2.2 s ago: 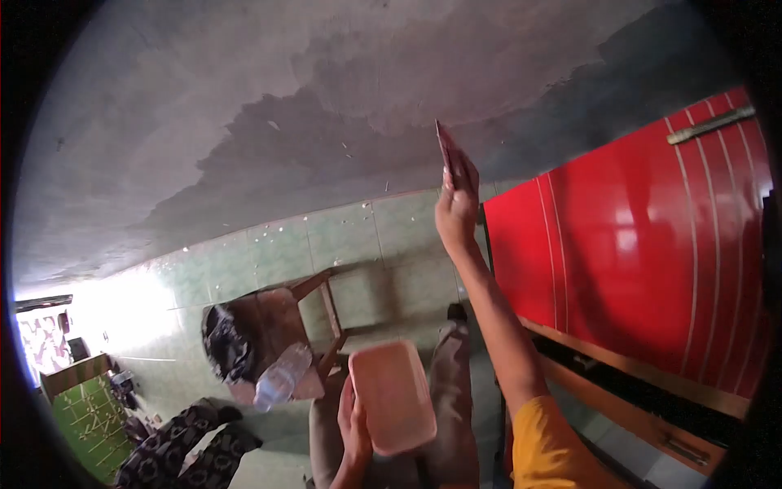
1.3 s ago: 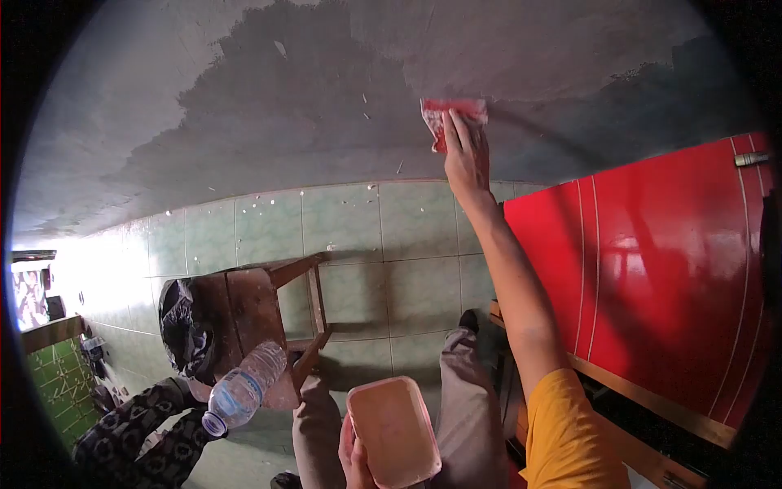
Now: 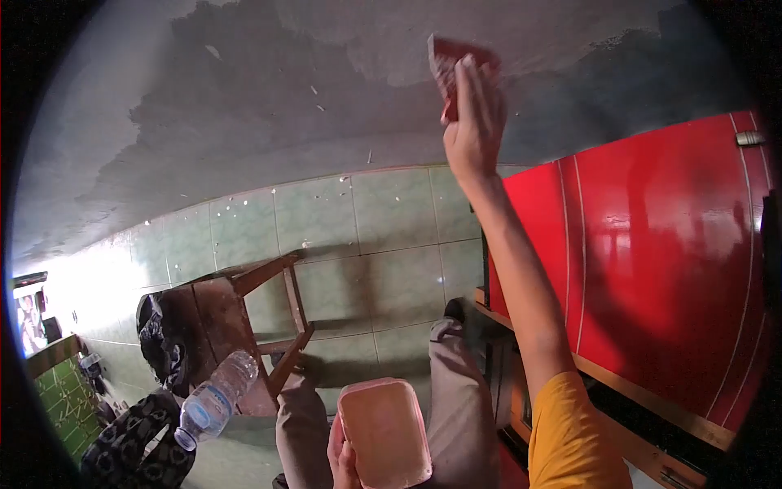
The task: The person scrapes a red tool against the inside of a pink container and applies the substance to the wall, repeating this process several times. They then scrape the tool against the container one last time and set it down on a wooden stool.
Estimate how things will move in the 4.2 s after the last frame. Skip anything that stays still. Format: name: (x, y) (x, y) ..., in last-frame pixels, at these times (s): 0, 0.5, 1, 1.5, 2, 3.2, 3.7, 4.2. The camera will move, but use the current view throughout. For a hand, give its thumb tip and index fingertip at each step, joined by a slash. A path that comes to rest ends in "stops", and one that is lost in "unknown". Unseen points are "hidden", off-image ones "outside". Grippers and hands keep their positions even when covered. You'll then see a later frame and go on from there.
red plastic scraper: (459, 71) (446, 172) (442, 355) (409, 341) (402, 364) hidden hidden hidden
pink plastic container: (385, 434) (378, 401) (375, 331) (399, 330) (414, 356) hidden hidden hidden
left hand: (346, 430)/(347, 404) (341, 399)/(340, 376) (329, 344)/(340, 302) (346, 338)/(356, 296) (360, 382)/(342, 308) unknown
right hand: (456, 99)/(461, 64) (455, 173)/(455, 167) (449, 357)/(463, 336) (409, 349)/(422, 335) (411, 372)/(411, 352) unknown

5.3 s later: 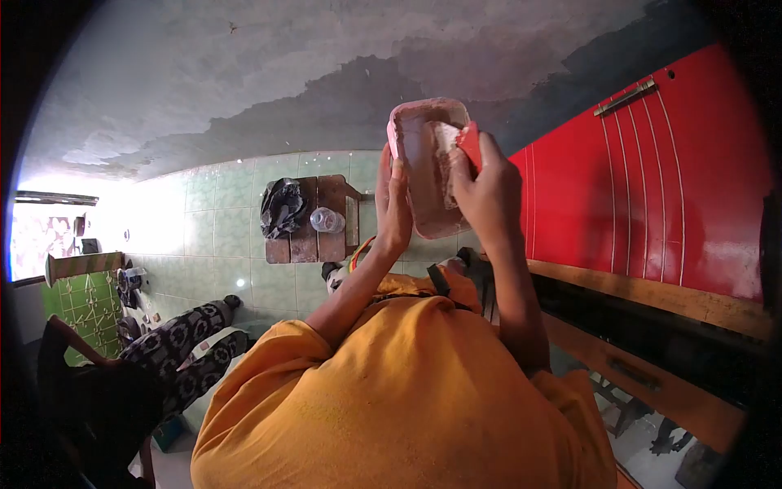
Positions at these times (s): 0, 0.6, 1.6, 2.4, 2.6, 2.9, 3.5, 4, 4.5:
red plastic scraper: (456, 153) (460, 160) (507, 185) (468, 104) (460, 116) (467, 104) (486, 106) (481, 105) (495, 107)
pink plastic container: (431, 166) (432, 168) (425, 187) (415, 247) (409, 254) (410, 256) hidden hidden hidden
left hand: (398, 165)/(392, 140) (397, 164)/(392, 140) (378, 175)/(394, 162) (393, 240)/(400, 237) (385, 251)/(391, 247) (383, 251)/(390, 247) unknown
right hand: (458, 149)/(468, 144) (466, 156)/(474, 141) (526, 178)/(525, 173) (464, 118)/(469, 106) (456, 125)/(456, 112) (463, 117)/(466, 103) (483, 117)/(483, 104) (479, 119)/(480, 105) (491, 119)/(494, 105)

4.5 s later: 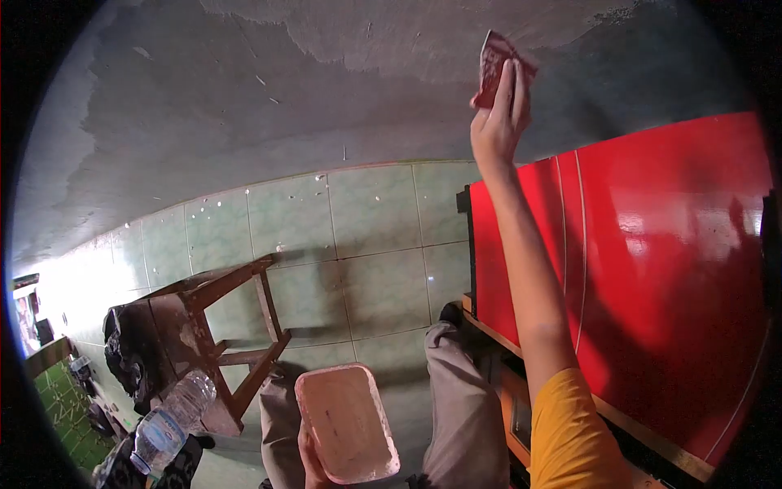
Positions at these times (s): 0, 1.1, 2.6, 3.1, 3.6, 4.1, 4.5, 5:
red plastic scraper: (500, 67) (467, 64) outside hidden hidden hidden hidden hidden
pink plastic container: hidden (362, 434) (274, 470) hidden hidden hidden hidden hidden
right hand: (488, 97)/(499, 63) (472, 94)/(469, 52) outside/(301, 464) unknown

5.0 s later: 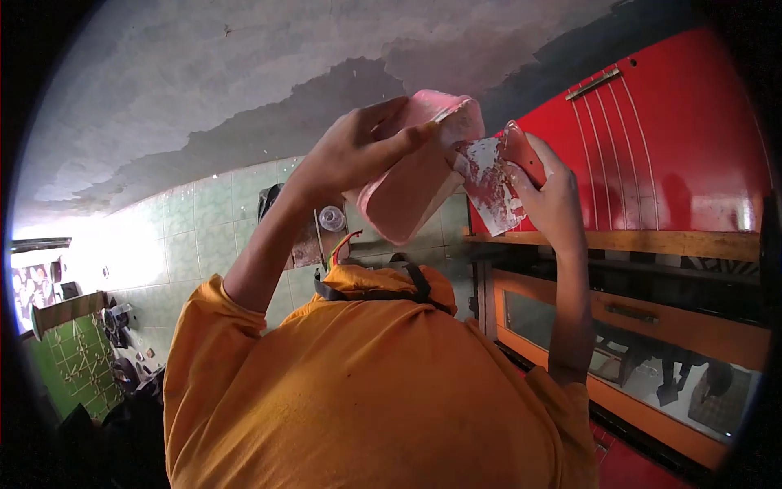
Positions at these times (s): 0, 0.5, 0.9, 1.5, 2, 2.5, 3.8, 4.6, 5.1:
red plastic scraper: (500, 176) (435, 232) (447, 225) (429, 142) (387, 67) (382, 60) (393, 94) (387, 110) (398, 117)
pink plastic container: (419, 165) (405, 184) (407, 196) (391, 223) (394, 246) (385, 256) hidden hidden hidden
left hand: (427, 132)/(408, 105) (411, 145)/(406, 155) (386, 171)/(386, 171) (363, 210)/(368, 208) (374, 233)/(373, 233) (365, 243)/(367, 241) unknown
right hand: (508, 168)/(523, 135) (444, 215)/(438, 199) (457, 216)/(454, 205) (437, 142)/(435, 138) (387, 82)/(384, 67) (382, 72)/(380, 57) (394, 106)/(391, 90) (391, 120)/(386, 107) (402, 126)/(398, 113)

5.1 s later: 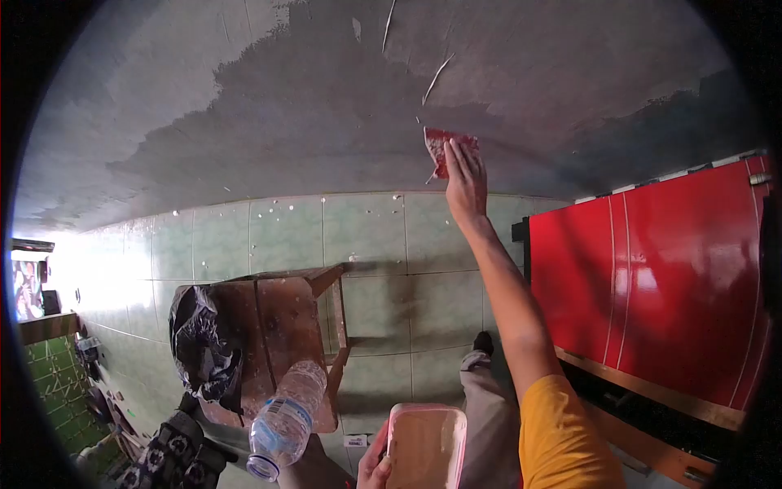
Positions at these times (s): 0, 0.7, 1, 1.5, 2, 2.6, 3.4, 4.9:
red plastic scraper: (450, 149) (449, 28) (397, 118) (478, 36) (502, 108) (475, 126) (529, 51) outside
right hand: (454, 168)/(450, 142) (450, 81)/(448, 26) (409, 140)/(396, 105) (485, 74)/(479, 23) (502, 140)/(513, 103) (483, 151)/(483, 118) (522, 93)/(537, 40) outside

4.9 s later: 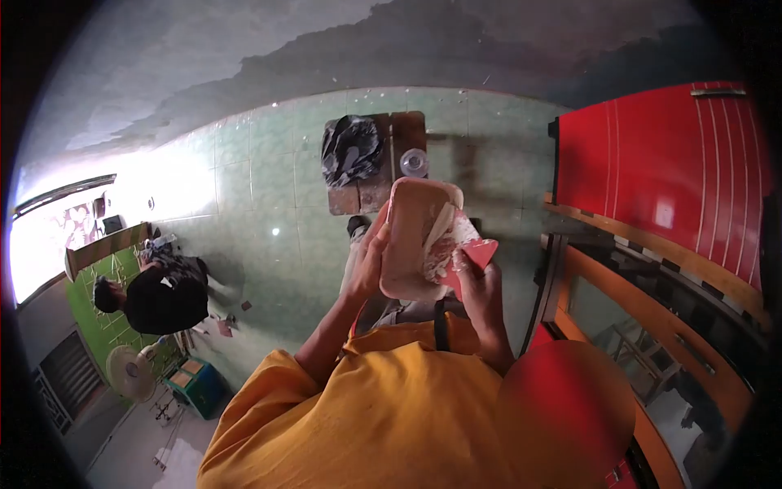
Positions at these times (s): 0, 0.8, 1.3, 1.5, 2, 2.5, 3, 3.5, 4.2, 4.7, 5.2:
red plastic scraper: (458, 251) (364, 231) (369, 224) (372, 223) (372, 223) (372, 223) (372, 223) (372, 223) (360, 222) (450, 170) (570, 111)
pink plastic container: (420, 238) (373, 208) (372, 204) (372, 204) (372, 204) (372, 204) (372, 204) (373, 207) (344, 189) (420, 131) (547, 84)
left hand: (385, 225)/(393, 203) (368, 190)/(371, 184) (317, 190)/(317, 181) (320, 196)/(327, 197) (328, 196)/(334, 198) (329, 199)/(335, 202) (332, 204)/(338, 207) (338, 204)/(338, 204) (288, 179)/(306, 197) (367, 112)/(395, 126) (519, 93)/(514, 98)
right hand: (456, 255)/(455, 258) (371, 226)/(375, 229) (377, 224)/(377, 224) (426, 221)/(430, 222) (423, 199)/(427, 197) (423, 198)/(429, 196) (425, 201)/(430, 199) (403, 210)/(408, 210) (393, 188)/(397, 185) (488, 115)/(478, 118) (600, 95)/(573, 90)

